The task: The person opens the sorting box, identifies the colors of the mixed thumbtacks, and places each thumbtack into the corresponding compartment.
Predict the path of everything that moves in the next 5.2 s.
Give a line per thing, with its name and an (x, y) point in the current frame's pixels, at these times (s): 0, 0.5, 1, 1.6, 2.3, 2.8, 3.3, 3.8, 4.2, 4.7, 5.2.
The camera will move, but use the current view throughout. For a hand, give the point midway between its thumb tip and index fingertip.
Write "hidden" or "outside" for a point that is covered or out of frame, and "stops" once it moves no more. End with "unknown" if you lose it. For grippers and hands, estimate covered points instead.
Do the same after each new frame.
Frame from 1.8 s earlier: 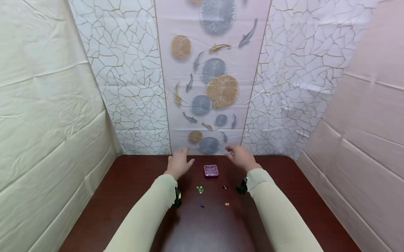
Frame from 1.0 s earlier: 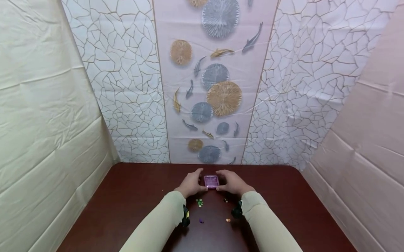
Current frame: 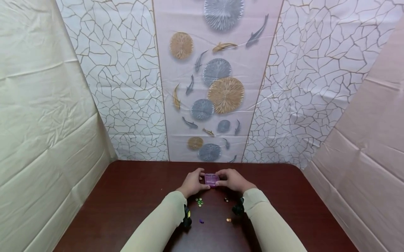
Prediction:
gold thumbtack: (227, 199) (227, 199) (227, 199) (227, 199) (228, 198) (227, 194) (221, 186) hidden hidden hidden (210, 178)
right hand: (219, 178) (219, 172) (219, 167) (227, 172) (233, 199) (231, 193) (226, 185) (216, 174) (215, 173) (215, 175) (218, 174)

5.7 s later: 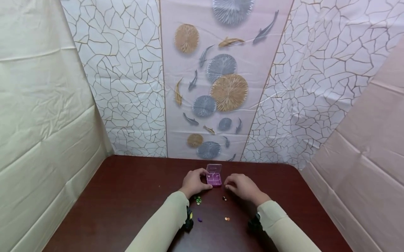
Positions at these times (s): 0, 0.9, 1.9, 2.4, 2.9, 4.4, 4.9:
gold thumbtack: (225, 200) (226, 199) (214, 172) (211, 173) stops
right hand: (229, 184) (229, 198) (217, 173) (216, 173) (216, 173) (228, 194) (228, 195)

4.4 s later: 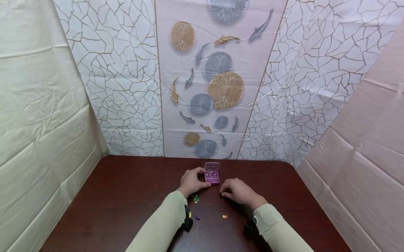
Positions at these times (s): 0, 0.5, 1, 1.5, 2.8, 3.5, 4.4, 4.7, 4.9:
gold thumbtack: (221, 194) (220, 194) (220, 194) (219, 188) hidden hidden (207, 176) stops
right hand: (225, 192) (225, 193) (225, 193) (222, 188) (213, 173) (212, 173) (223, 180) (227, 192) (225, 194)

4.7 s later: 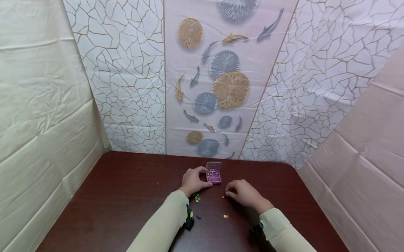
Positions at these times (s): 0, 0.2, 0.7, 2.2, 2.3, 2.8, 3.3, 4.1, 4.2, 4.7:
gold thumbtack: (223, 197) (223, 197) (223, 197) (211, 172) (210, 172) (211, 173) (211, 175) hidden hidden hidden
right hand: (229, 192) (228, 194) (227, 195) (215, 172) (215, 172) (215, 172) (220, 170) (232, 210) (230, 212) (228, 212)

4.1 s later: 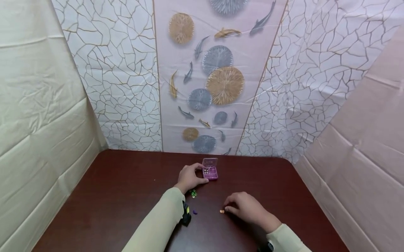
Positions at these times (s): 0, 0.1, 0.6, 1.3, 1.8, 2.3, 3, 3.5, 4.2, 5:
orange thumbtack: (221, 211) (221, 212) (220, 210) (219, 210) (222, 181) (213, 169) stops
right hand: (228, 205) (226, 208) (224, 208) (223, 208) (225, 181) (216, 168) (214, 168) (214, 168) (221, 171) (226, 215)

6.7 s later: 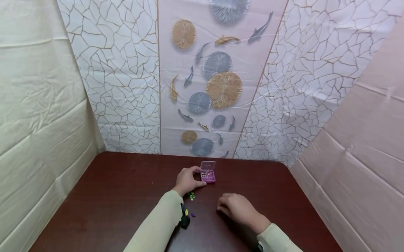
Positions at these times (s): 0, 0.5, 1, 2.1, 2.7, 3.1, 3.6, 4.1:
orange thumbtack: (217, 209) (214, 174) (211, 172) stops
purple thumbtack: (194, 216) (194, 216) (194, 216) (194, 216) (193, 215) (194, 216) (204, 199) (213, 184)
right hand: (221, 206) (218, 174) (215, 171) (208, 185) (197, 214) (198, 214) unknown

